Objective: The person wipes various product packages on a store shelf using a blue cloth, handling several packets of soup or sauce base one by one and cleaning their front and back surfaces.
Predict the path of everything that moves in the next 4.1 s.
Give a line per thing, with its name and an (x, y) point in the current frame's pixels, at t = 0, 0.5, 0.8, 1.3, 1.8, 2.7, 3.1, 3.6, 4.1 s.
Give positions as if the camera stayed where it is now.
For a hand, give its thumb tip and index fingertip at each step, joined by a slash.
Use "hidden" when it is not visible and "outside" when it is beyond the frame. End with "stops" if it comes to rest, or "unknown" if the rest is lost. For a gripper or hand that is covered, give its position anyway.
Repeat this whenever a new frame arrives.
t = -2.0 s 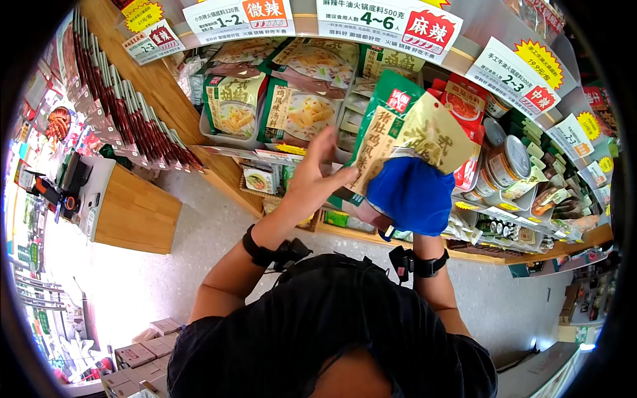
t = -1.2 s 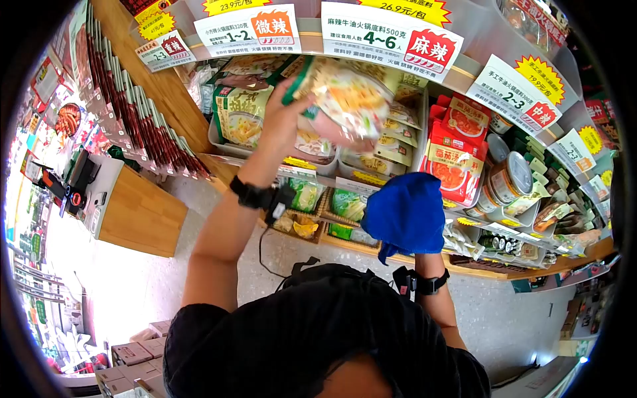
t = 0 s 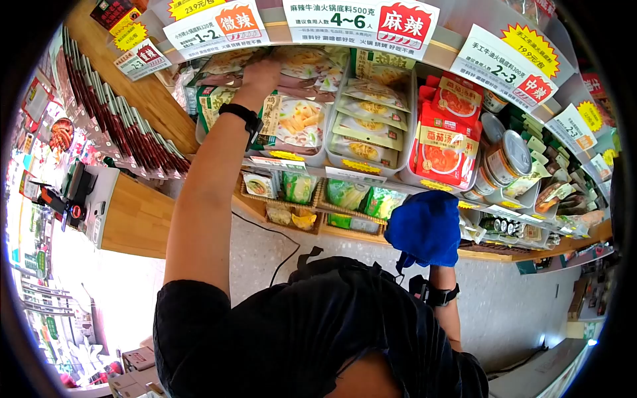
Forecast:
blue cloth: (425, 229) (431, 218) (430, 227) (440, 232) (442, 209) (420, 184) (349, 200) (374, 189) (405, 206)
green and cream soup base packet: (362, 150) (362, 150) (369, 152) (371, 151) (394, 138) (372, 156) (368, 111) (330, 123) (341, 131)
left hand: (273, 69)/(275, 64) (356, 156)/(360, 148) (345, 148)/(348, 147) (349, 141)/(349, 140) (372, 106)/(372, 101) (359, 190)/(365, 169) (318, 167)/(338, 160) (284, 124)/(324, 111) (277, 122)/(306, 110)
right hand: (408, 225)/(420, 204) (420, 215)/(420, 206) (412, 224)/(405, 212) (426, 224)/(418, 220) (422, 211)/(424, 194) (401, 161)/(407, 151) (337, 178)/(339, 158) (363, 160)/(376, 132) (385, 194)/(390, 172)

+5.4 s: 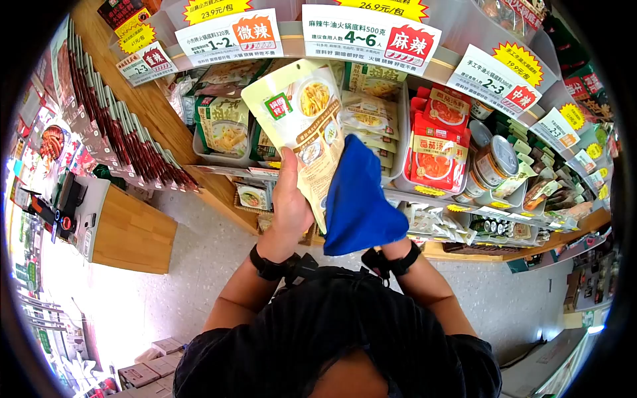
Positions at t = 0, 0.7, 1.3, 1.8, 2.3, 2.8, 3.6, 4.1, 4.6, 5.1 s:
blue cloth: (356, 201) (381, 214) (382, 202) (402, 217) (409, 221) (405, 220) (404, 220) (409, 223) (414, 211) (403, 206)
green and cream soup base packet: (304, 129) (359, 137) (343, 129) (295, 80) (296, 80) (295, 77) (299, 80) (295, 77) (303, 77) (303, 77)
left hand: (281, 148)/(320, 127) (350, 183)/(336, 141) (313, 166)/(316, 152) (268, 84)/(271, 81) (270, 83)/(273, 82) (274, 83)/(270, 82) (274, 86)/(272, 84) (272, 77)/(272, 76) (319, 116)/(318, 112) (371, 176)/(376, 169)
right hand: (333, 200)/(330, 180) (357, 206)/(362, 188) (353, 200)/(369, 188) (378, 215)/(388, 200) (389, 216)/(396, 202) (380, 216)/(390, 204) (379, 218)/(387, 204) (388, 221)/(395, 206) (393, 218)/(397, 198) (393, 220)/(398, 191)

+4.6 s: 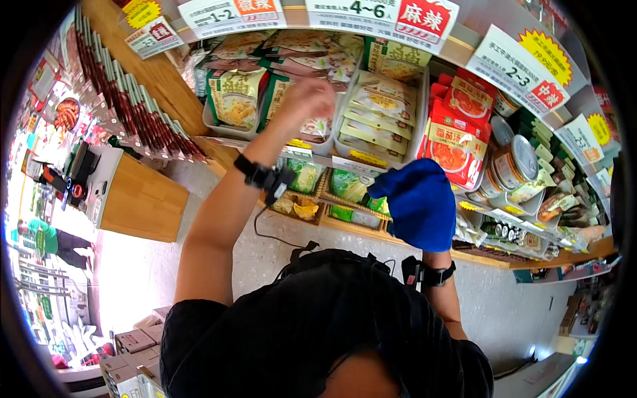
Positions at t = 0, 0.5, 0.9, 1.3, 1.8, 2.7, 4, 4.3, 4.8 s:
blue cloth: (418, 203) (408, 196) (420, 209) (406, 224) (399, 194) (417, 211) (431, 205) (444, 210) (446, 205)
left hand: (328, 92)/(328, 88) (377, 159)/(383, 153) (397, 178)/(407, 153) (394, 179)/(399, 194) (391, 160)/(399, 156) (396, 179)/(390, 168) (407, 135)/(410, 119) (371, 106)/(377, 103) (380, 114)/(371, 107)
right hand: (394, 208)/(401, 186) (397, 210)/(406, 179) (406, 207)/(411, 178) (416, 222)/(409, 202) (449, 202)/(422, 193) (432, 207)/(424, 180) (469, 208)/(449, 185) (470, 206)/(447, 183) (477, 198)/(449, 180)

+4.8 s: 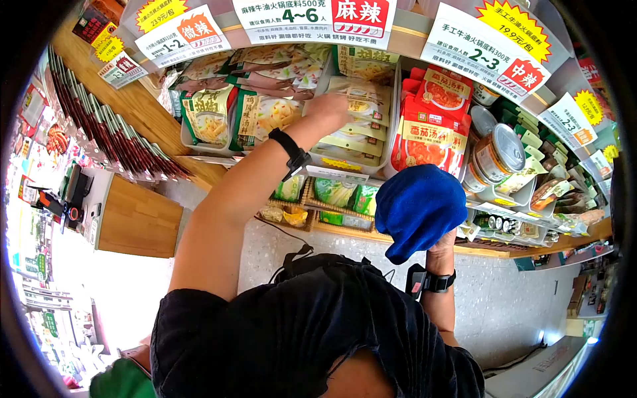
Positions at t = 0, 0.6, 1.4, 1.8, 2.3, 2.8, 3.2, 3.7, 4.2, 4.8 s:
blue cloth: (420, 208) (421, 209) (420, 212) (422, 214) (430, 223) (429, 223) (430, 222) (432, 219) (441, 227) (442, 237)
stack of cream soup base packets: (358, 109) (355, 106) (355, 105) (356, 104) (355, 104) (355, 104) (355, 103) (366, 73) (356, 88) (355, 102)
left hand: (348, 118)/(339, 112) (334, 146)/(347, 130) (341, 156)/(348, 133) (341, 152)/(347, 134) (332, 148)/(344, 134) (334, 139)/(339, 135) (346, 147)/(344, 130) (369, 87)/(364, 68) (362, 131)/(359, 108) (343, 159)/(332, 139)
right hand: (454, 198)/(423, 181) (457, 202)/(428, 181) (453, 204)/(427, 185) (453, 208)/(429, 189) (460, 220)/(436, 199) (460, 222)/(437, 201) (461, 219)/(439, 200) (461, 212)/(438, 196) (469, 222)/(450, 205) (470, 234)/(452, 214)

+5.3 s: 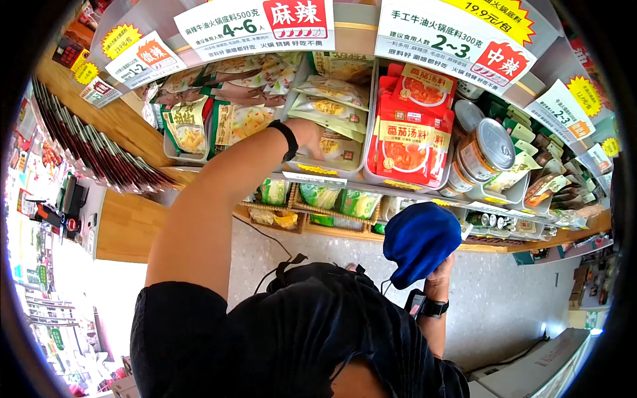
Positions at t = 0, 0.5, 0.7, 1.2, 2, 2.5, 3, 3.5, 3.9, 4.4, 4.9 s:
blue cloth: (421, 241) (422, 241) (422, 242) (421, 243) (382, 202) (377, 184) (288, 159) (327, 209) (377, 178) (317, 191) (320, 213)
green and cream soup base packet: (335, 150) (336, 149) (337, 149) (327, 133) (286, 204) (278, 185) (250, 222) (241, 181) (225, 177) (200, 177) (243, 174)
left hand: (318, 162)/(318, 139) (315, 159)/(323, 133) (317, 149)/(320, 137) (325, 130)/(325, 123) (264, 138)/(311, 158) (263, 196)/(295, 180) (257, 188)/(292, 173) (224, 162)/(265, 152) (234, 183)/(263, 167) (228, 187)/(267, 168) (265, 203)/(272, 179)

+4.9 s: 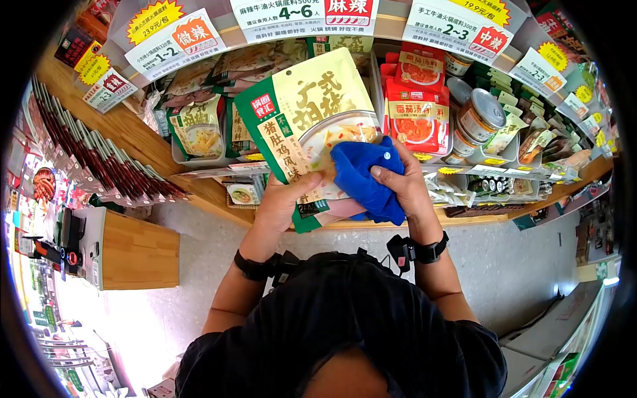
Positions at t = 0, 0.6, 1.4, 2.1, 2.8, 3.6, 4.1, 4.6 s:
blue cloth: (368, 176) (389, 156) (361, 153) (336, 143) (337, 179) (365, 185) (398, 165) (369, 167)
green and cream soup base packet: (314, 134) (344, 155) (318, 149) (290, 140) (272, 122) (360, 128) (350, 141) (291, 114)
left hand: (316, 174)/(317, 153) (329, 170)/(348, 173) (293, 165)/(315, 155) (309, 183)/(309, 163) (303, 169)/(300, 148) (344, 206)/(330, 139) (287, 173)/(305, 164) (253, 144)/(255, 129)
right hand: (371, 169)/(373, 140) (361, 151)/(366, 122) (362, 140)/(370, 116) (346, 152)/(350, 108) (337, 162)/(335, 150) (366, 152)/(362, 143) (390, 137)/(373, 132) (390, 127)/(375, 121)

